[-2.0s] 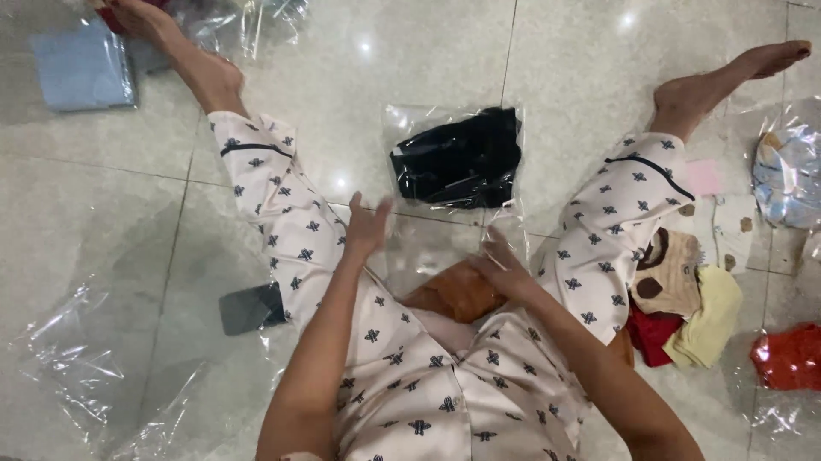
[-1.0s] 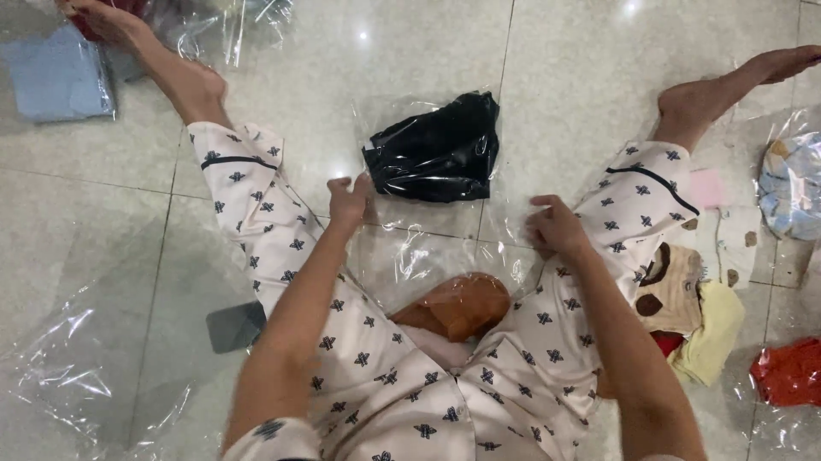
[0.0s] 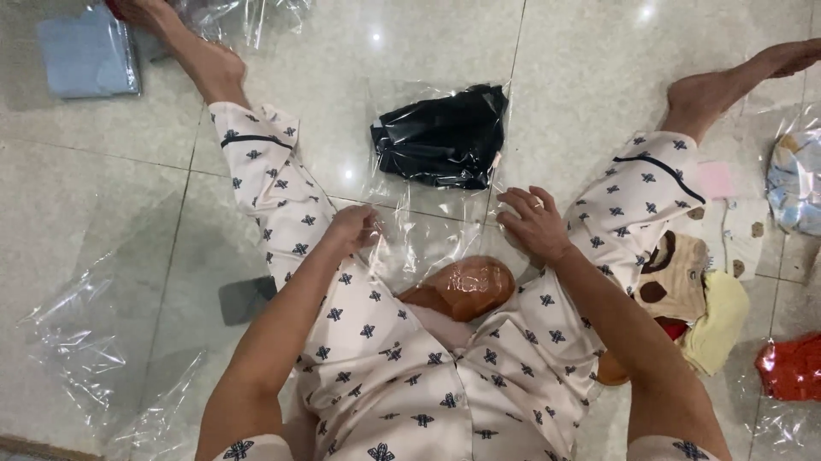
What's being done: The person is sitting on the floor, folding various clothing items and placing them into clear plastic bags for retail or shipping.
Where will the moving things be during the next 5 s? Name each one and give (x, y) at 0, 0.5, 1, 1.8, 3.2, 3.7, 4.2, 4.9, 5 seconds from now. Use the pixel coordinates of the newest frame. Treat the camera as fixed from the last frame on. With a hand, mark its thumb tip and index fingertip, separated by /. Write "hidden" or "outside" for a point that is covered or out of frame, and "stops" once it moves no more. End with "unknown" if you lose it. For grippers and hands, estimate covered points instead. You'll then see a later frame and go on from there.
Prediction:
black garment in clear bag: (441, 140) (444, 153) (465, 158) (467, 181) (468, 180) (464, 182) (436, 187) hidden hidden
left hand: (371, 206)/(375, 212) (360, 208)/(360, 195) (395, 216)/(402, 209) (397, 199)/(405, 212) (460, 188)/(448, 157) (412, 183)/(375, 172) (401, 164)/(396, 182) (405, 209)/(403, 200) (409, 212)/(409, 204)
right hand: (503, 223)/(502, 218) (491, 237)/(472, 224) (543, 207)/(524, 209) (541, 188)/(538, 201) (459, 185)/(454, 157) (500, 193)/(525, 169) (545, 223)/(558, 205) (644, 261)/(683, 243) (617, 277)/(653, 259)

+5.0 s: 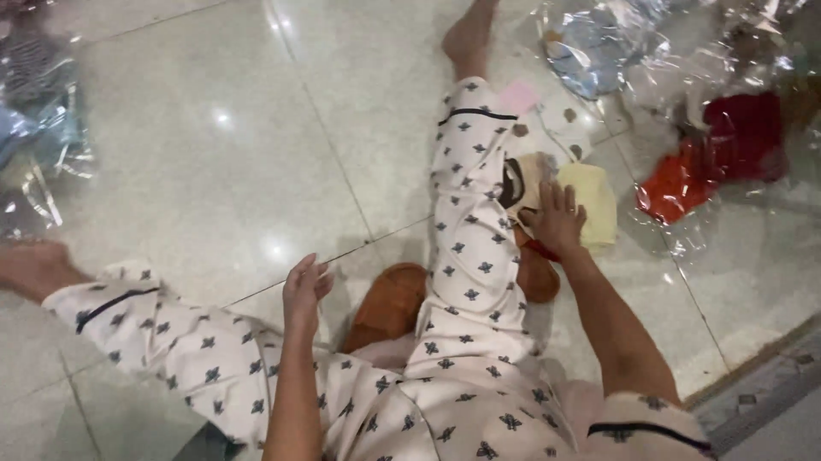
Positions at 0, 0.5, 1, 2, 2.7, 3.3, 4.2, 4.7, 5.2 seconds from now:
beige knit top with brown collar: (525, 187) (553, 201) (545, 197) (265, 300) (162, 223) (265, 214) (288, 202) (281, 227) (291, 216)
left hand: (312, 264)/(312, 256) (318, 275)/(319, 264) (374, 241)/(375, 226) (320, 271)/(307, 215) (159, 198)/(153, 183) (212, 188)/(212, 184) (278, 217)/(266, 219) (293, 226)/(302, 210) (292, 238)/(297, 234)
right hand: (526, 213)/(544, 182) (532, 198)/(559, 184) (537, 180)/(564, 172) (371, 206)/(335, 199) (368, 111)/(338, 102) (337, 126)/(329, 122) (341, 182)/(355, 174) (316, 208)/(313, 197) (315, 213)/(332, 184)

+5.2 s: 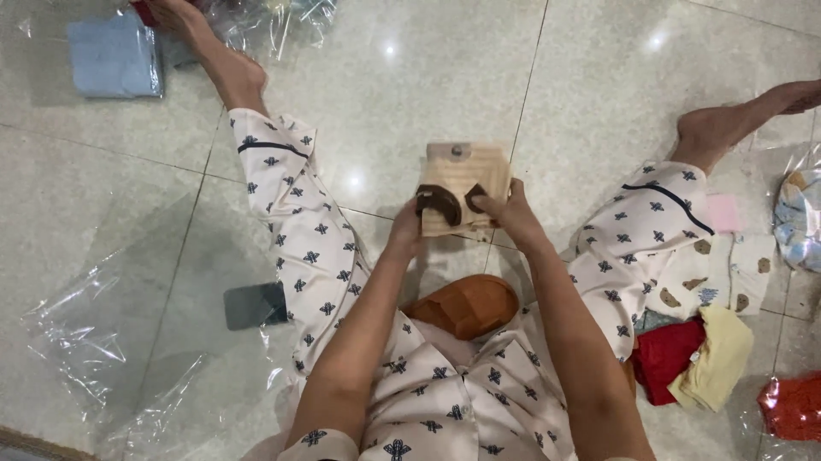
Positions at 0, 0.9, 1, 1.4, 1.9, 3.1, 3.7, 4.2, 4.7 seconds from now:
clear plastic bag: hidden hidden hidden hidden hidden (171, 317) (221, 245) (229, 267) (268, 272)
clear plastic bag: hidden hidden hidden hidden hidden hidden (201, 285) (194, 299) (213, 314)
stack of clear plastic bags: (122, 339) (122, 339) (122, 339) (122, 339) (155, 337) (132, 348) (120, 366) (189, 370) (189, 370)
left hand: (424, 202)/(425, 200) (268, 213)/(233, 192) (234, 229)/(182, 220) (286, 302)/(254, 268) (148, 391)/(87, 436) (195, 362)/(187, 358) (99, 402)/(31, 404) (266, 285)/(218, 260) (288, 346)/(242, 270)
right hand: (479, 197)/(502, 181) (478, 226)/(475, 214) (477, 230)/(474, 220) (449, 244)/(439, 234) (458, 238)/(447, 231) (213, 315)/(217, 238) (254, 253)/(261, 245) (263, 288)/(263, 295) (281, 320)/(272, 323)

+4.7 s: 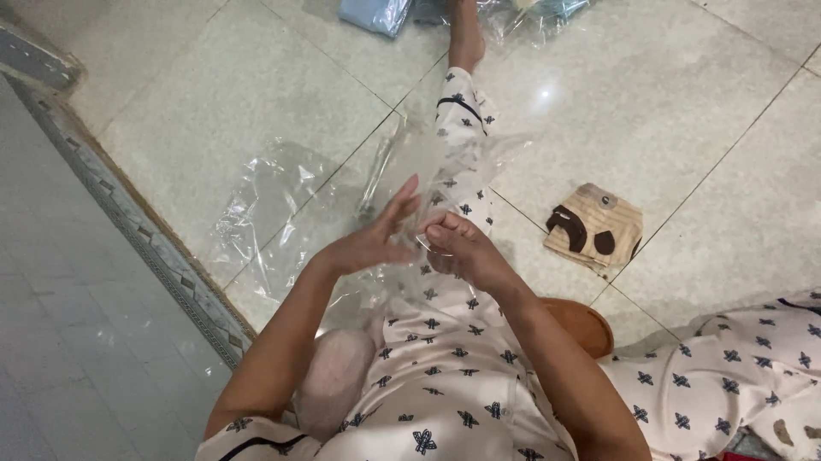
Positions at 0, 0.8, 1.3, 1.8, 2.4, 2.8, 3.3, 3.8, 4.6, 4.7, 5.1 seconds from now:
clear plastic bag: (443, 186) (533, 225) (572, 235) (566, 278) (586, 269) (814, 315) (664, 259) (578, 234) (572, 211) (580, 204) (623, 176)
clear plastic bag: (398, 192) (389, 193) (403, 199) (428, 225) (314, 207) (382, 235) stops
left hand: (425, 254)/(416, 176) (422, 245)/(409, 211) (441, 178)/(388, 160) (428, 132)/(421, 137) (238, 165)/(235, 171) (147, 187)/(118, 195) (563, 192)/(550, 132) (520, 147)/(521, 152) (534, 113)/(538, 124) (528, 92)/(529, 102) (687, 223)/(679, 165)
right hand: (432, 230)/(421, 230) (623, 234)/(618, 265) (630, 301)/(630, 295) (633, 363)/(646, 358) (730, 322)/(728, 321) outside (530, 233)/(519, 231) (677, 262)/(720, 253) (684, 249)/(679, 247) (699, 251)/(693, 250) (717, 251)/(717, 256)

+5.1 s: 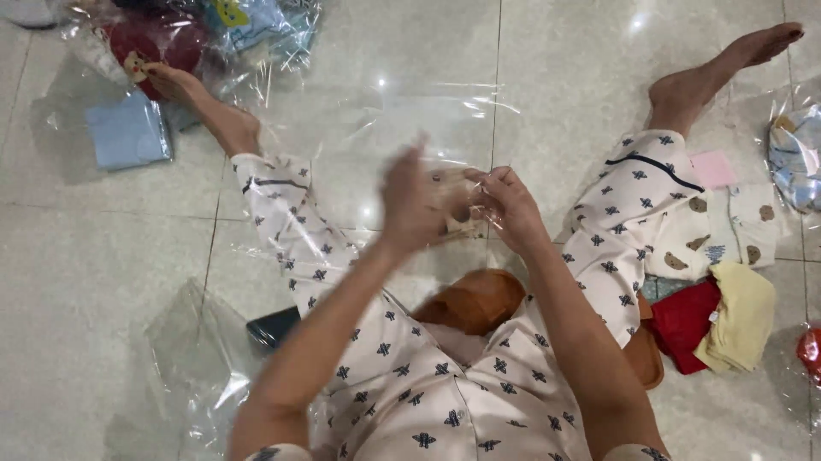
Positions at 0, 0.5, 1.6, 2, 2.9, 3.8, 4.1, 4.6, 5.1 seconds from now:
beige knit top with brown collar: (452, 205) (452, 205) (448, 197) (460, 213) (481, 228) (424, 144) (422, 141) (425, 142) (429, 148)
clear plastic bag: (385, 166) (416, 170) (373, 140) (384, 171) (418, 166) (429, 186) (435, 191) (429, 193) (419, 187)
left hand: (446, 175)/(411, 134) (454, 208)/(444, 180) (386, 168)/(391, 156) (416, 203)/(421, 187) (470, 217)/(474, 197) (437, 231)/(410, 199) (386, 220)/(362, 220) (364, 221)/(357, 217) (355, 227)/(340, 208)
right hand: (487, 176)/(493, 179) (466, 199)/(471, 200) (471, 192)/(511, 182) (469, 204)/(475, 216) (478, 224)/(494, 207) (458, 264)/(458, 260) (527, 198)/(538, 198) (518, 205)/(514, 184) (501, 219)/(491, 219)

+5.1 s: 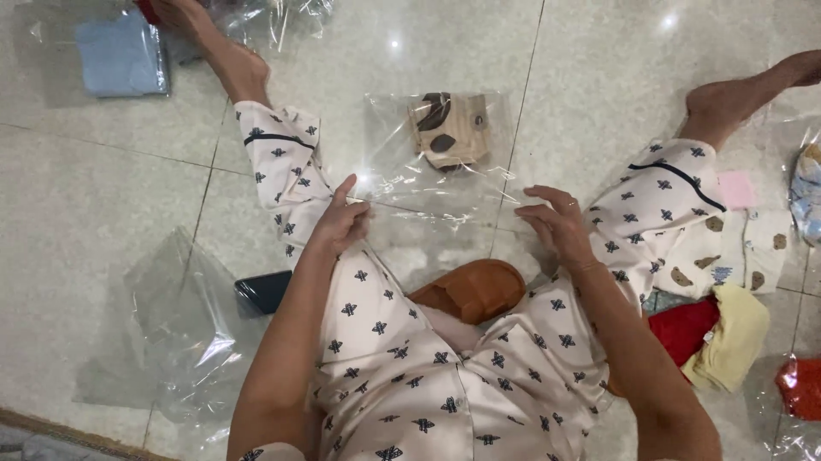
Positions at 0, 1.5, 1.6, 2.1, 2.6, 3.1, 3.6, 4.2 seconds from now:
beige knit top with brown collar: (450, 129) (473, 172) (473, 169) (467, 168) (459, 170) (463, 175) stops
clear plastic bag: (440, 169) (458, 183) (459, 180) (456, 175) (452, 178) (458, 181) (451, 180) (452, 187)
left hand: (366, 203)/(350, 181) (391, 190)/(397, 202) (387, 191)/(395, 205) (389, 190)/(398, 207) (388, 194)/(398, 210) (453, 178)/(451, 146) (450, 183)/(440, 150) (431, 187)/(407, 158)
right hand: (524, 213)/(514, 212) (539, 187)/(541, 195) (537, 185)/(540, 192) (529, 176)/(537, 167) (462, 175)/(466, 145) (455, 176)/(455, 147) (450, 175)/(452, 145) (458, 182)/(470, 149)

